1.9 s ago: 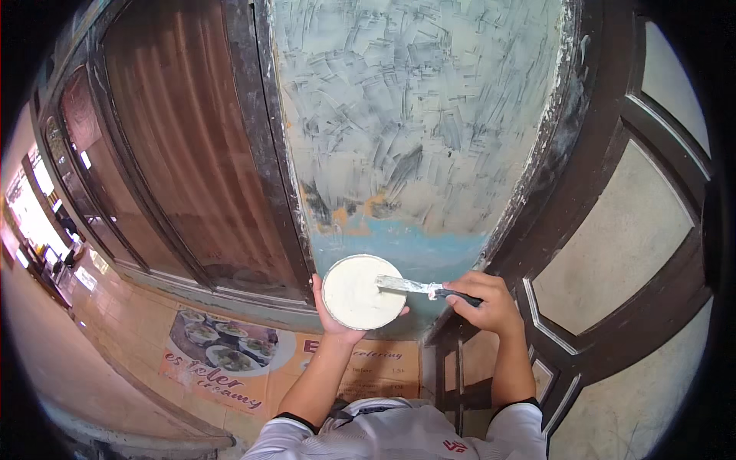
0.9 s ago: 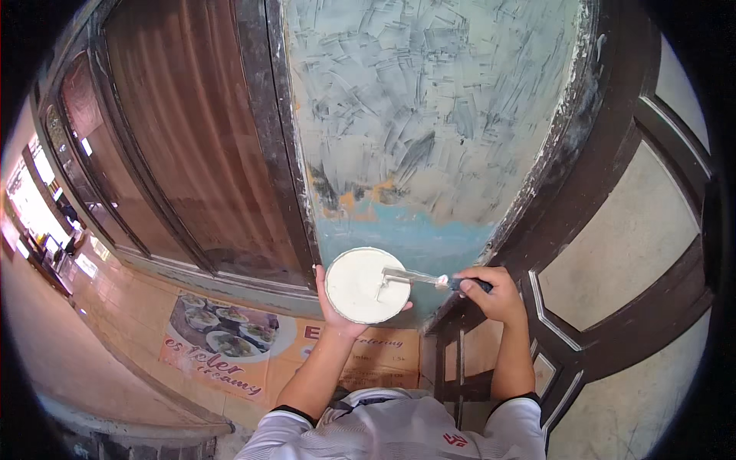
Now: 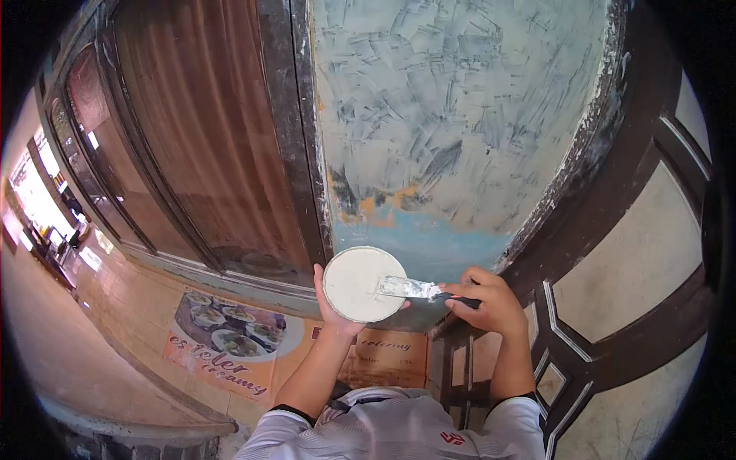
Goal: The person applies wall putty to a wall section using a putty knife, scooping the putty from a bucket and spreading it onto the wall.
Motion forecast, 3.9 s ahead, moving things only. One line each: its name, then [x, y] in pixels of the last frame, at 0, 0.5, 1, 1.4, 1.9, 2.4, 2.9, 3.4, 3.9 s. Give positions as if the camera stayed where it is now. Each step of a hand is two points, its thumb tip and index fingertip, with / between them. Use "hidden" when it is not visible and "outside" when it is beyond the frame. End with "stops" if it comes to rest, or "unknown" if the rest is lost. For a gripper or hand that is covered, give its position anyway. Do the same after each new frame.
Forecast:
small round tub of white putty: [365, 284] [349, 267] [349, 256] [323, 250] [297, 243] [294, 242] [282, 245] [270, 249] [267, 255]
putty knife with black and red handle: [431, 292] [418, 263] [406, 247] [457, 204] [452, 182] [436, 194] [430, 204] [420, 212] [414, 216]
left hand: [314, 265]/[365, 250] [301, 246]/[356, 233] [304, 232]/[360, 222] [280, 229]/[333, 218] [256, 226]/[305, 214] [255, 224]/[302, 213] unknown
right hand: [452, 303]/[445, 285] [442, 267]/[435, 261] [421, 262]/[420, 246] [435, 230]/[458, 208] [430, 204]/[456, 188] [412, 216]/[438, 196] [404, 225]/[427, 209] [395, 234]/[419, 217] [393, 237]/[413, 221]

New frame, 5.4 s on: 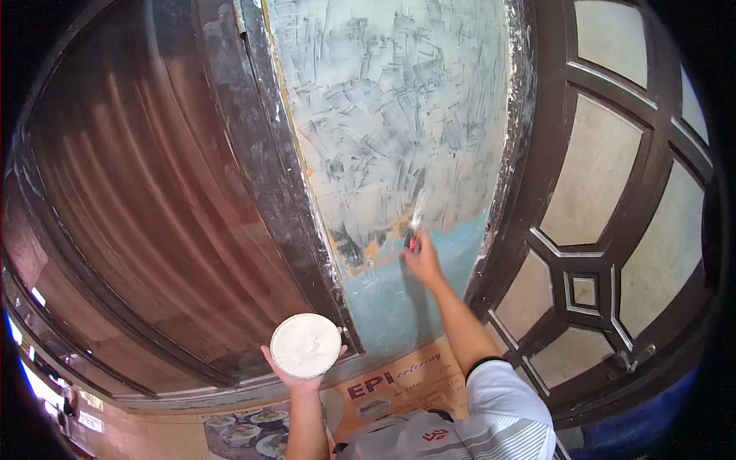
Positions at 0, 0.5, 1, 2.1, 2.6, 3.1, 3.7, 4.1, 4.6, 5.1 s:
small round tub of white putty: [306, 345] [306, 347] [300, 348] [310, 349] [329, 328] [366, 312] [376, 296] [344, 245] [342, 248] [353, 256]
putty knife with black and red handle: [415, 224] [416, 212] [420, 203] [428, 200] [412, 271] [436, 293] [449, 272] [431, 231] [431, 238] [423, 238]
left hand: [259, 348]/[298, 317] [260, 349]/[298, 319] [255, 350]/[292, 319] [266, 350]/[303, 320] [280, 329]/[321, 298] [317, 313]/[356, 283] [320, 293]/[369, 260] [279, 240]/[332, 209] [281, 237]/[335, 210] [293, 244]/[350, 219]
right hand: [402, 250]/[413, 229] [403, 241]/[415, 220] [409, 233]/[419, 211] [417, 228]/[428, 207] [436, 290]/[427, 266] [471, 293]/[451, 284] [483, 274]/[464, 270] [458, 245]/[452, 221] [458, 252]/[448, 230] [450, 237]/[436, 242]

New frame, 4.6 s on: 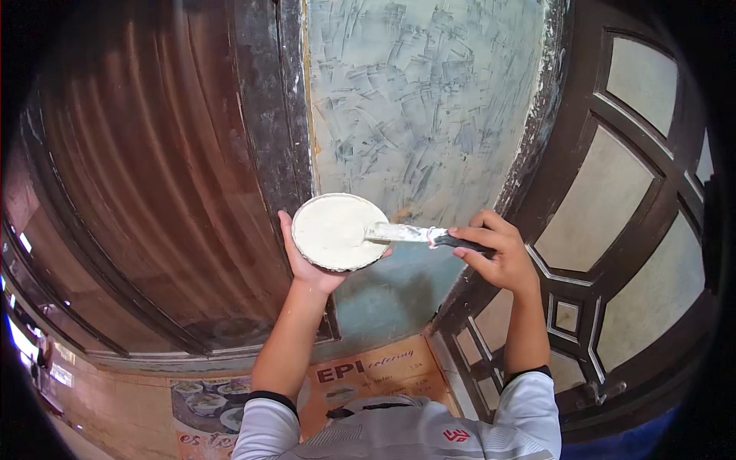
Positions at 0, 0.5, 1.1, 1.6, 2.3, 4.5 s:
small round tub of white putty: [340, 232] [350, 242] [335, 250] [323, 257] [308, 265] hidden
putty knife with black and red handle: [432, 237] [424, 236] [414, 237] [423, 203] [407, 226] [406, 242]
left hand: [280, 211]/[340, 192] [291, 220]/[353, 203] [278, 227]/[344, 212] unknown
right hand: [457, 256]/[452, 232] [451, 239]/[436, 242] [418, 263]/[425, 241] [411, 224]/[429, 206] [396, 248]/[411, 228] [390, 263]/[405, 246]

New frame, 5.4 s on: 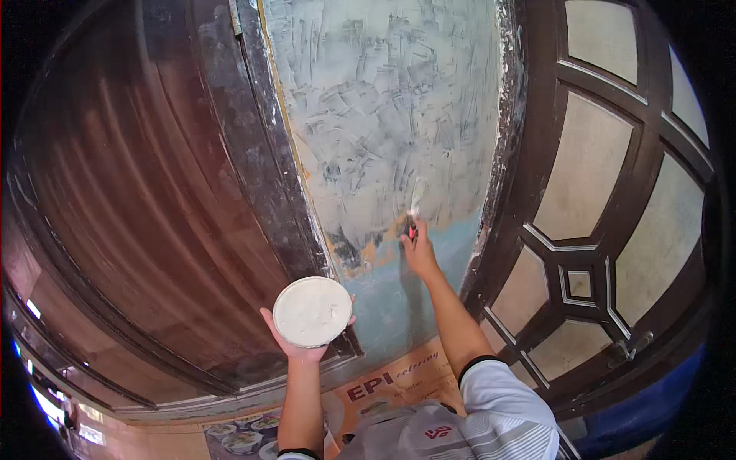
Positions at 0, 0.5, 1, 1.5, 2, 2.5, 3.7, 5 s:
small round tub of white putty: [313, 312] [306, 317] [307, 319] [303, 322] [308, 322] [312, 325] [379, 303] [420, 314]
putty knife with black and red handle: [414, 212] [410, 202] [410, 201] [412, 220] [417, 245] [400, 274] [440, 270] [473, 278]
left hand: [257, 310]/[306, 279] [254, 315]/[303, 283] [253, 318]/[303, 285] [251, 320]/[300, 288] [256, 320]/[305, 289] [261, 322]/[310, 291] [329, 304]/[373, 270] [375, 334]/[399, 289]
right hand: [401, 240]/[413, 221] [402, 234]/[412, 215] [400, 235]/[410, 216] [405, 246]/[416, 229] [407, 267]/[417, 249] [396, 288]/[405, 273] [467, 278]/[450, 264] [491, 278]/[478, 268]

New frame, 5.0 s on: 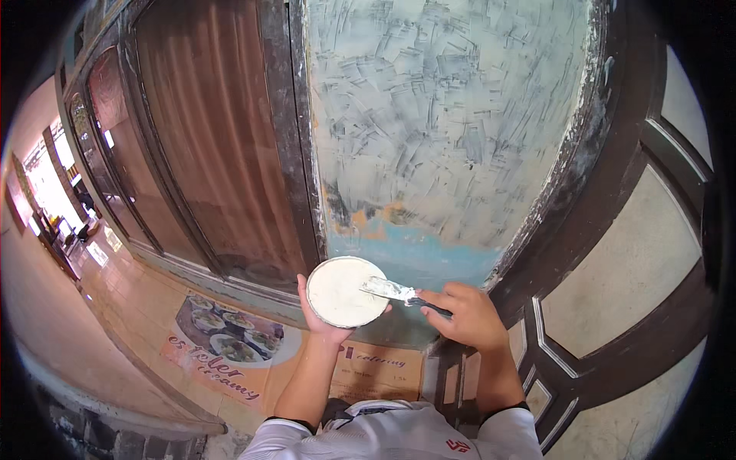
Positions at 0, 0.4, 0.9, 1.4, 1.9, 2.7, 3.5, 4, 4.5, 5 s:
small round tub of white putty: [347, 292] [347, 292] [346, 291] [350, 290] [355, 290] [300, 290] [236, 271] [228, 268] stops
putty knife with black and red handle: [408, 297] [418, 296] [420, 293] [425, 274] [420, 283] [377, 237] [351, 213] [356, 226] [357, 231] [362, 234]
left hand: [297, 275]/[347, 259] [297, 275]/[347, 259] [296, 276]/[343, 258] [299, 274]/[355, 257] [304, 272]/[356, 254] [253, 279]/[303, 256] [198, 260]/[237, 242] [194, 255]/[232, 241] stops
right hand: [427, 311]/[421, 291] [436, 307]/[430, 291] [441, 302]/[435, 285] [447, 281]/[441, 270] [444, 283]/[431, 287] [378, 261]/[385, 241] [344, 235]/[354, 213] [346, 245]/[358, 226] [347, 249]/[361, 232] [353, 251]/[365, 233]

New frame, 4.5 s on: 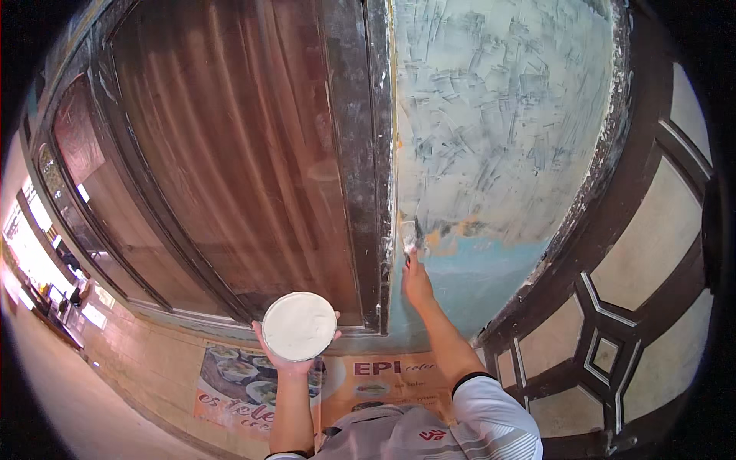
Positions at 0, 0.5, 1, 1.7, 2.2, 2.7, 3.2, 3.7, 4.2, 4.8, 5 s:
small round tub of white putty: [299, 327] [299, 326] [300, 329] [296, 333] [302, 334] [355, 305] [367, 303] [359, 298] [363, 241] [370, 204] [344, 190]
putty knife with black and red handle: [411, 248] [418, 250] [416, 255] [420, 266] [415, 293] [427, 305] [441, 305] [445, 296] [444, 249] [473, 214] [458, 226]
left hand: [251, 322]/[295, 294] [250, 322]/[295, 294] [252, 326]/[295, 299] [251, 329]/[293, 303] [256, 328]/[298, 304] [309, 290]/[358, 273] [320, 287]/[367, 269] [308, 281]/[359, 261] [308, 218]/[365, 201] [309, 195]/[362, 170] [285, 188]/[335, 156]
right hand: [404, 269]/[415, 249] [411, 269]/[421, 249] [410, 276]/[420, 256] [411, 283]/[423, 266] [412, 311]/[421, 291] [449, 317]/[439, 297] [465, 313]/[452, 299] [468, 295]/[452, 302] [461, 272]/[462, 250] [459, 241]/[470, 226] [447, 249]/[462, 231]

